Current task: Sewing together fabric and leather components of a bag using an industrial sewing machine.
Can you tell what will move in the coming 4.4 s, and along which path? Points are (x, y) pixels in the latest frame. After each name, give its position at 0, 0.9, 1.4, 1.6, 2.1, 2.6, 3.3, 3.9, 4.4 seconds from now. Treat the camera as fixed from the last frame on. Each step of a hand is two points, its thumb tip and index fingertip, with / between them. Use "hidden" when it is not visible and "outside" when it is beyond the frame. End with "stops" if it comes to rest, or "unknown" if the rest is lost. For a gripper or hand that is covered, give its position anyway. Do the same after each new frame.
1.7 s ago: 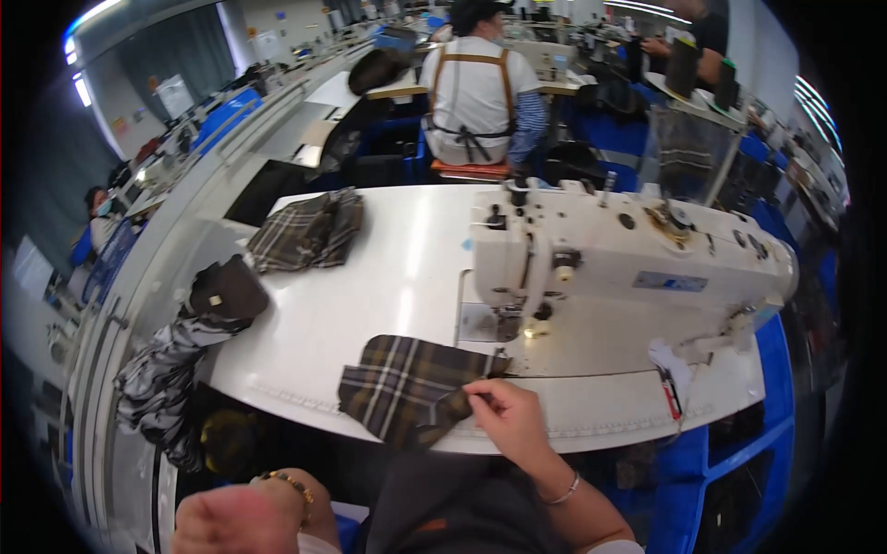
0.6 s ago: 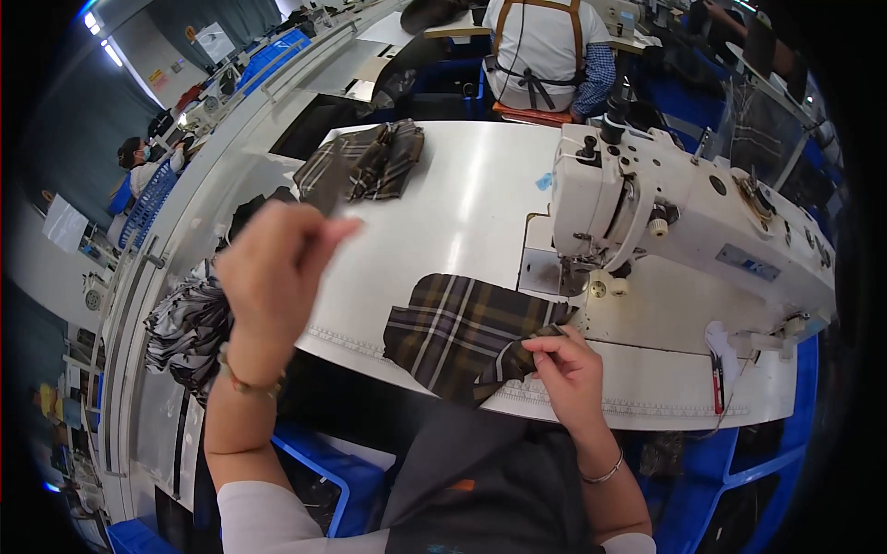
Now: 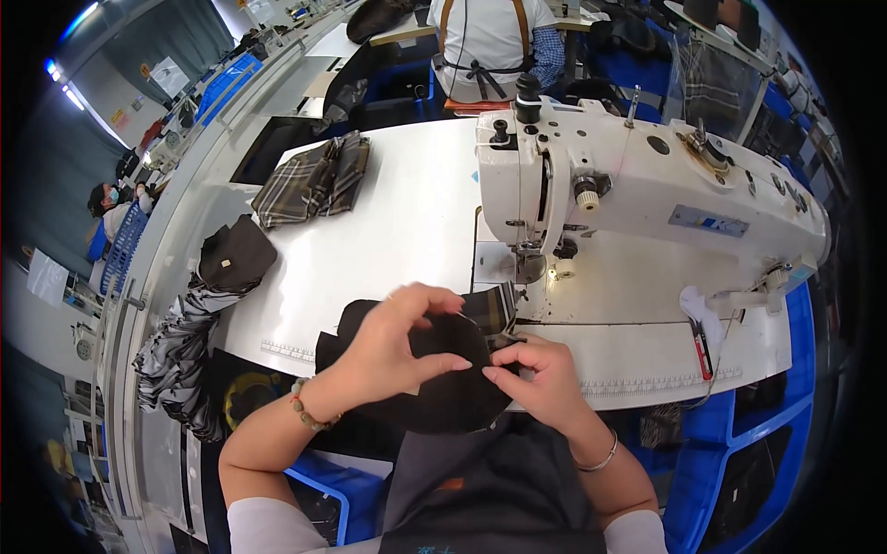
plaid fabric bag panel: (478, 313) (482, 369) (480, 376) (489, 383) (494, 382) (497, 388) hidden hidden (498, 385)
dark brown panel with sticker: (430, 367) (473, 409) (484, 422) (483, 425) (492, 426) (486, 427) (495, 433) (495, 433) (485, 421)
left hand: (460, 368)/(456, 303) (457, 406)/(449, 399) (461, 426)/(458, 407) (487, 425)/(491, 401) (497, 414)/(482, 405) (500, 414)/(485, 399) (504, 414)/(509, 404) (502, 410)/(499, 400) (471, 392)/(464, 388)
right hand: (489, 373)/(494, 361) (534, 421)/(525, 404) (530, 406)/(543, 396) (524, 414)/(542, 409) (536, 408)/(551, 406) (532, 410)/(551, 412) (532, 410)/(542, 407) (523, 414)/(534, 408) (525, 407)/(535, 402)

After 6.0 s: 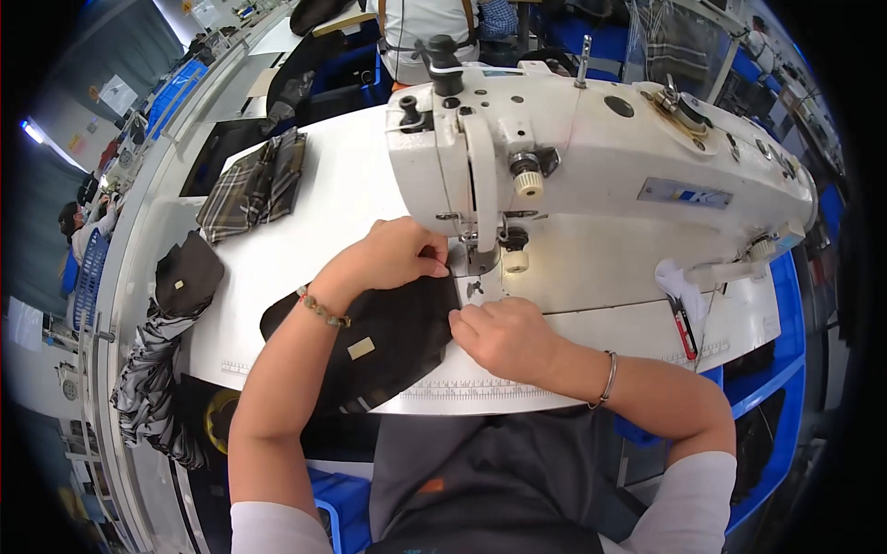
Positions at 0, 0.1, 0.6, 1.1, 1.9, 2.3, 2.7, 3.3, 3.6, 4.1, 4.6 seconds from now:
plaid fabric bag panel: (374, 396) (380, 389) (384, 357) (369, 346) (316, 303) (317, 303) (323, 302) (320, 310) stops
dark brown panel with sticker: (371, 332) (381, 324) (389, 295) (388, 283) (358, 241) (363, 244) (371, 248) (373, 252) (374, 258) (372, 253) (365, 251)
left hand: (439, 276)/(433, 267) (447, 267)/(441, 260) (457, 239)/(475, 221) (445, 220)/(460, 192) (438, 278)/(449, 259) (447, 275)/(448, 267) (449, 286)/(457, 266) (446, 296)/(463, 278) (455, 303)/(468, 276) (448, 293)/(464, 268) (435, 297)/(452, 265)
right hand: (467, 333)/(456, 320) (475, 327)/(466, 313) (494, 311)/(480, 288) (498, 304)/(481, 285) (484, 308)/(467, 293) (480, 327)/(467, 309) (480, 328)/(465, 303) (488, 334)/(468, 303) (490, 328)/(473, 308) (491, 319)/(476, 291) (486, 321)/(467, 293)

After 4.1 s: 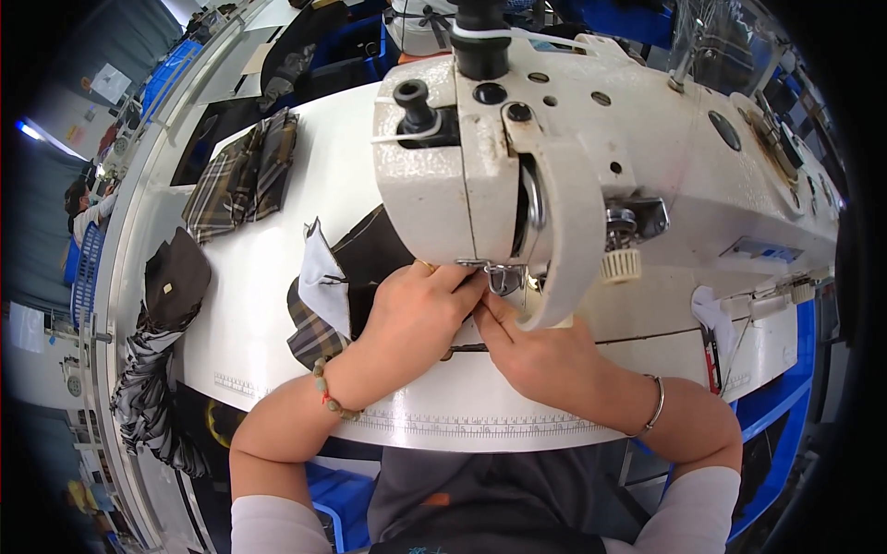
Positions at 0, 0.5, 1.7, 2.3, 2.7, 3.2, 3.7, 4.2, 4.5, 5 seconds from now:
plaid fabric bag panel: (313, 337) (310, 337) (327, 334) (433, 326) (423, 379) (422, 420) (447, 445) (437, 447) (442, 451) (421, 422)
dark brown panel with sticker: (367, 263) (358, 262) (382, 260) (389, 267) (401, 287) (410, 298) (407, 332) (402, 334) (405, 328) (405, 297)
left hand: (455, 310)/(475, 282) (441, 316)/(461, 279) (465, 314)/(480, 292) (378, 325)/(379, 315) (383, 349)/(385, 349) (405, 361)/(436, 329) (444, 408)/(471, 337) (423, 411)/(472, 337) (438, 415)/(476, 341) (450, 366)/(481, 306)
right hand: (504, 340)/(489, 309) (498, 344)/(478, 311) (503, 343)/(487, 302) (520, 312)/(509, 296) (481, 367)/(495, 332) (473, 380)/(464, 349) (478, 419)/(477, 386) (479, 418)/(473, 385) (478, 415)/(475, 383) (485, 402)/(481, 371)

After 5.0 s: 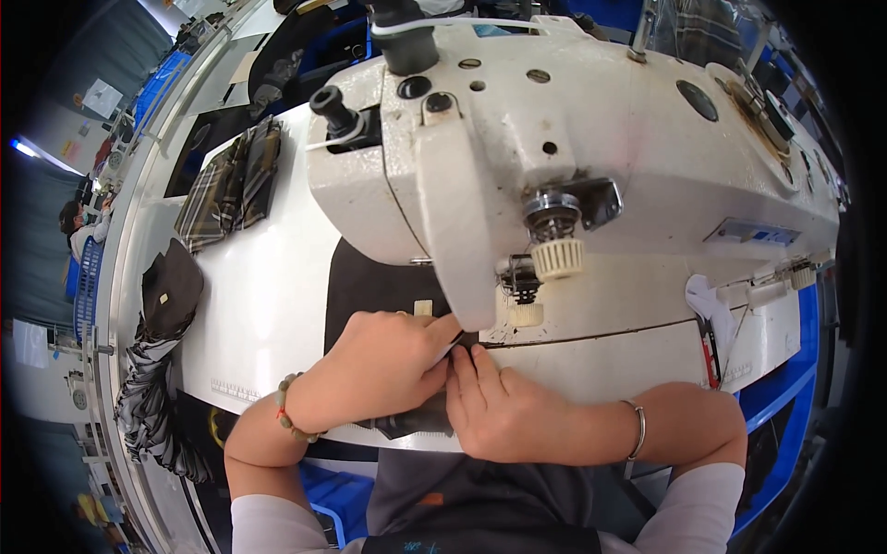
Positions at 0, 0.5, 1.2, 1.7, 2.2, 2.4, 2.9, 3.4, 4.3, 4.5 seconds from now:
plaid fabric bag panel: (409, 422) hidden hidden hidden hidden hidden hidden (341, 296) (346, 305) (349, 299)
dark brown panel with sticker: (388, 298) (389, 312) (371, 275) (381, 282) (382, 282) (372, 274) (354, 253) (351, 247) (351, 255) (349, 248)
left hand: (435, 365)/(464, 304) (441, 396)/(472, 346) (439, 327)/(461, 285) (444, 360)/(464, 326) (438, 365)/(462, 335) (440, 348)/(466, 319) (429, 325)/(454, 289) (441, 303)/(453, 288) (446, 328)/(465, 301) (448, 317)/(466, 293)
right hand: (473, 400)/(467, 370) (470, 416)/(466, 388) (479, 371)/(471, 341) (486, 391)/(476, 365) (484, 397)/(481, 373) (480, 376)/(478, 361) (485, 353)/(470, 321) (479, 367)/(462, 336) stops

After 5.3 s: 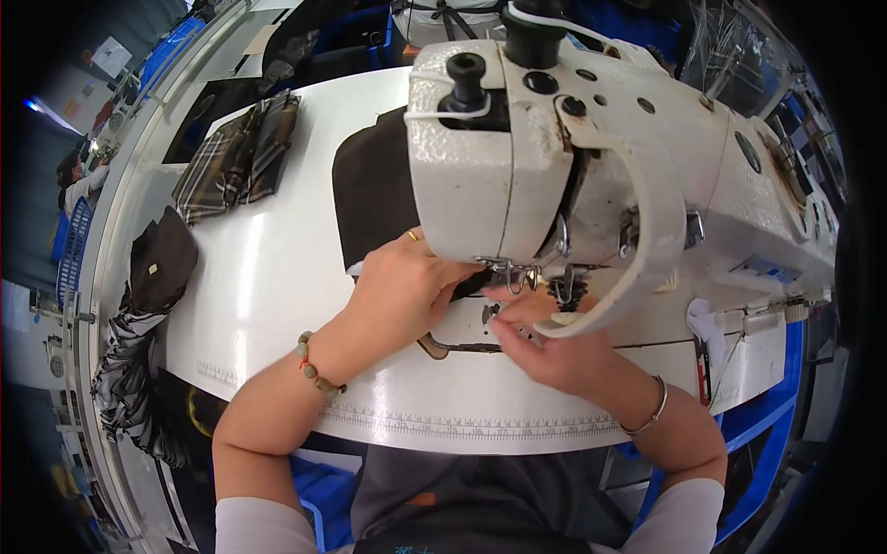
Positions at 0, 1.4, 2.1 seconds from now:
dark brown panel with sticker: (377, 194) (355, 222) (346, 243)
left hand: (442, 286)/(474, 271) (460, 310)/(476, 284) (456, 317)/(469, 294)
right hand: (509, 320)/(497, 300) (491, 341)/(474, 320) (502, 347)/(487, 325)

